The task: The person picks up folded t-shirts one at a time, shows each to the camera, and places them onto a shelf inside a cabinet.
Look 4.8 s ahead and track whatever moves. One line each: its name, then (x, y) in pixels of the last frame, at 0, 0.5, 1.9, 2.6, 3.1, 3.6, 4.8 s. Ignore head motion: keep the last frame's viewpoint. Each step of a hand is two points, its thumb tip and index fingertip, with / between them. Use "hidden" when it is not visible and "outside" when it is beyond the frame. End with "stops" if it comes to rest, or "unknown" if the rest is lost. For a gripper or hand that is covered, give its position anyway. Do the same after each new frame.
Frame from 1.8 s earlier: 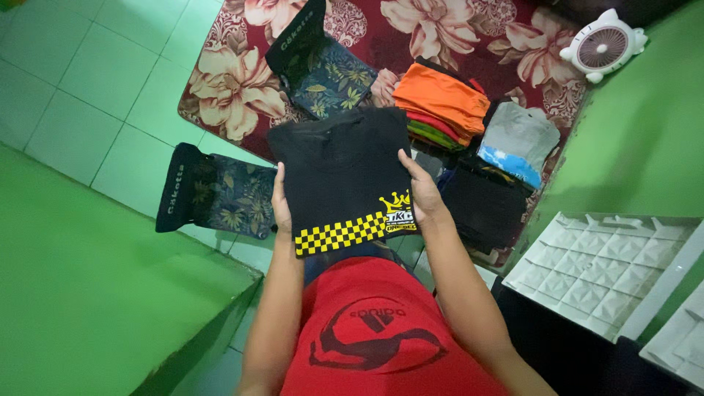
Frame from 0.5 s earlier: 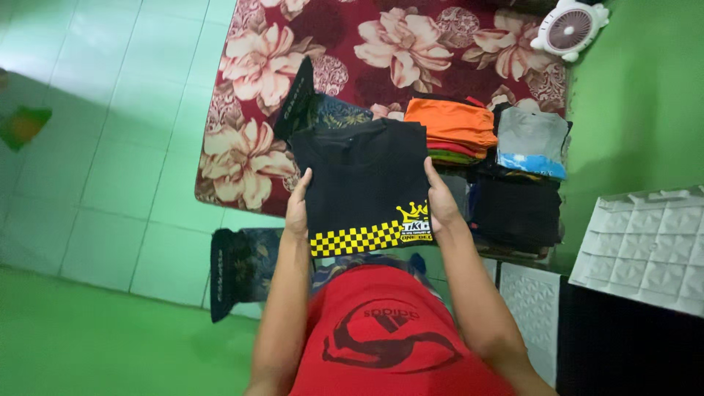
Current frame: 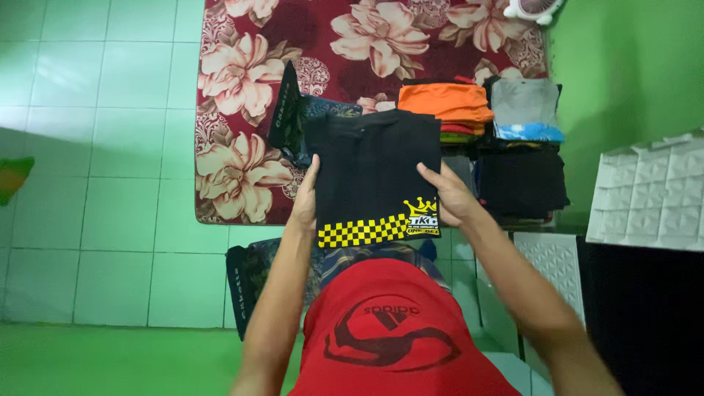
black t-shirt with yellow checkered print: (375, 178) (445, 203) outside outside outside outside outside
left hand: (317, 157)/(344, 156) (382, 164)/(403, 174) outside outside unknown
right hand: (421, 166)/(410, 152) (472, 203)/(465, 186) outside outside unknown

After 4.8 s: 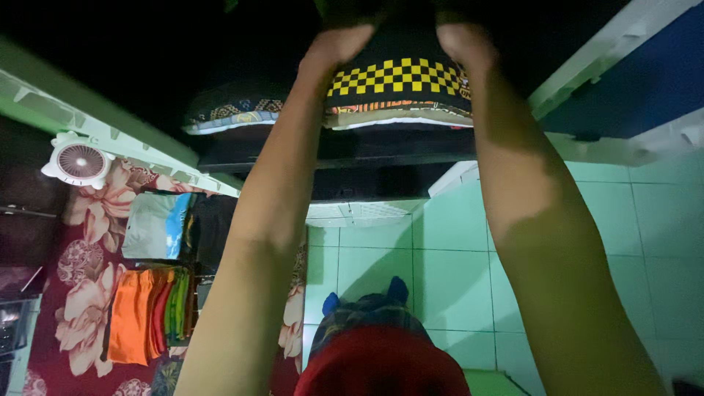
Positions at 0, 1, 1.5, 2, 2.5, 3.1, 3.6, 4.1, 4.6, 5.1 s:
black t-shirt with yellow checkered print: (398, 53) (384, 51) stops
left hand: (371, 25)/(368, 27) (383, 95)/(380, 45) (442, 81)/(447, 41) (444, 76)/(449, 38) (419, 79)/(439, 39) (383, 94)/(375, 51) (374, 105)/(360, 57) (259, 81)/(238, 57) (266, 101)/(221, 73) (265, 123)/(243, 82)
right hand: (443, 27)/(450, 34) (418, 121)/(455, 93) (421, 116)/(451, 84) (426, 106)/(456, 77) (407, 112)/(442, 74) (403, 114)/(445, 87) (403, 128)/(438, 104) (402, 112)/(435, 73) (377, 136)/(401, 101) (296, 116)/(285, 72)

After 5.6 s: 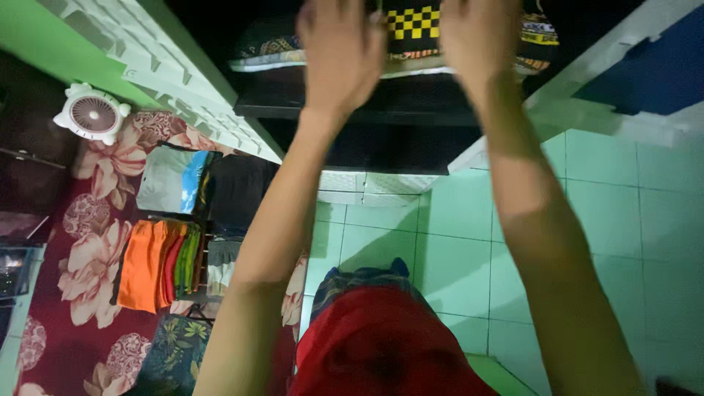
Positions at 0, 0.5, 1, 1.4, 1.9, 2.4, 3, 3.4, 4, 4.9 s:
left hand: (374, 25)/outside outside outside (434, 48)/(428, 6) (382, 212)/(362, 179) (280, 316)/(256, 294) outside/(174, 386) (187, 377)/(162, 367) (172, 303)/(150, 296) (158, 259)/(143, 250)
right hand: outside/(451, 9) outside outside (457, 29)/outside (400, 209)/(410, 173) (301, 307)/(297, 278) (226, 371)/(218, 345) (202, 355)/(193, 332) (184, 279)/(177, 260) (172, 236)/(171, 219)

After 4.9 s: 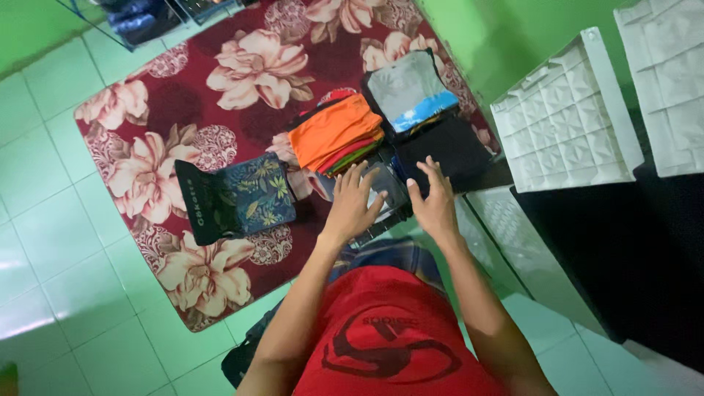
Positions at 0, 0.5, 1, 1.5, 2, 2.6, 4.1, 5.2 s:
gray t-shirt with blue print: (409, 92) (409, 92) (409, 92) (409, 92) (411, 46) (419, 37) (480, 191) outside
left hand: (385, 195)/(375, 168) (409, 147)/(401, 126) (422, 116)/(412, 100) (423, 108)/(412, 96) (413, 119)/(405, 111) (390, 77)/(405, 70) (397, 139)/(412, 135) outside
right hand: (410, 182)/(420, 162) (440, 126)/(448, 114) (427, 113)/(425, 115) (425, 101)/(419, 107) (419, 88)/(415, 94) (420, 103)/(417, 106) (506, 168)/(484, 154) outside

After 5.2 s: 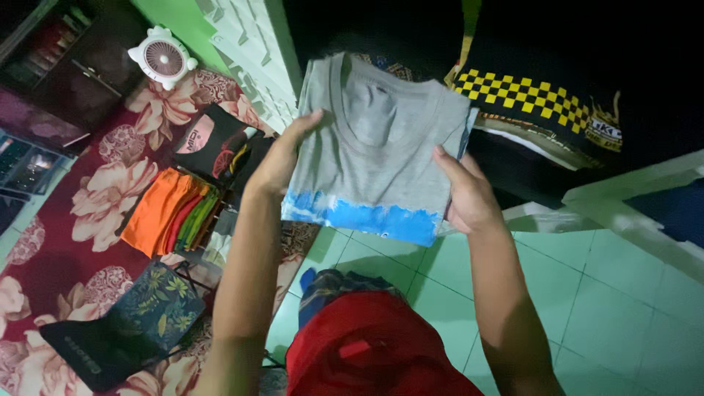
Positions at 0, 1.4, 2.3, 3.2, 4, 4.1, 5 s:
gray t-shirt with blue print: (376, 152) (427, 17) (407, 20) (406, 12) stops
right hand: (441, 149)/(429, 133) outside outside/(430, 3) outside (409, 6)/outside (403, 38)/(412, 4) (323, 213)/(324, 186)

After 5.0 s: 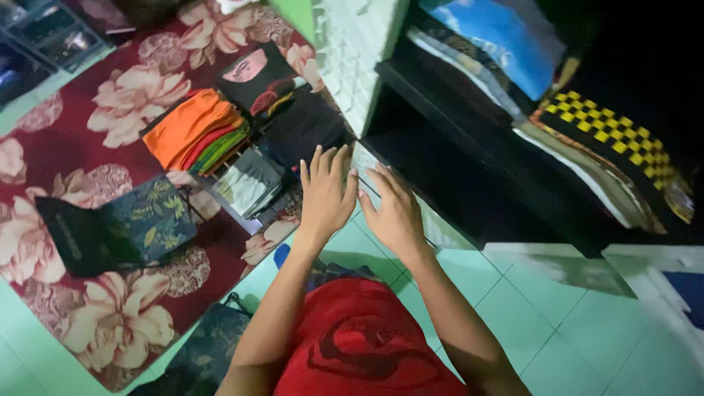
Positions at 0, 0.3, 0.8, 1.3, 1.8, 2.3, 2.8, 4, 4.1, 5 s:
black MIDI t-shirt with red print: (259, 80) (259, 80) (259, 80) (259, 80) (259, 80) (259, 80) (251, 76) (126, 48) (113, 47) (9, 136)
left hand: (353, 174)/(344, 147) (305, 190)/(296, 169) (228, 181)/(220, 164) (225, 145)/(216, 131) (252, 108)/(245, 100) (254, 105)/(248, 102) (257, 110)/(251, 106) (128, 86)/(142, 70) (112, 92)/(127, 74) (43, 175)/(55, 151)
right hand: (362, 194)/(371, 168) (315, 199)/(322, 179) (250, 177)/(260, 163) (242, 124)/(252, 113) (282, 101)/(286, 105) (294, 109)/(299, 118) (287, 105)/(290, 115) (226, 128)/(226, 125) (217, 106)/(212, 107) (133, 100)/(113, 108)

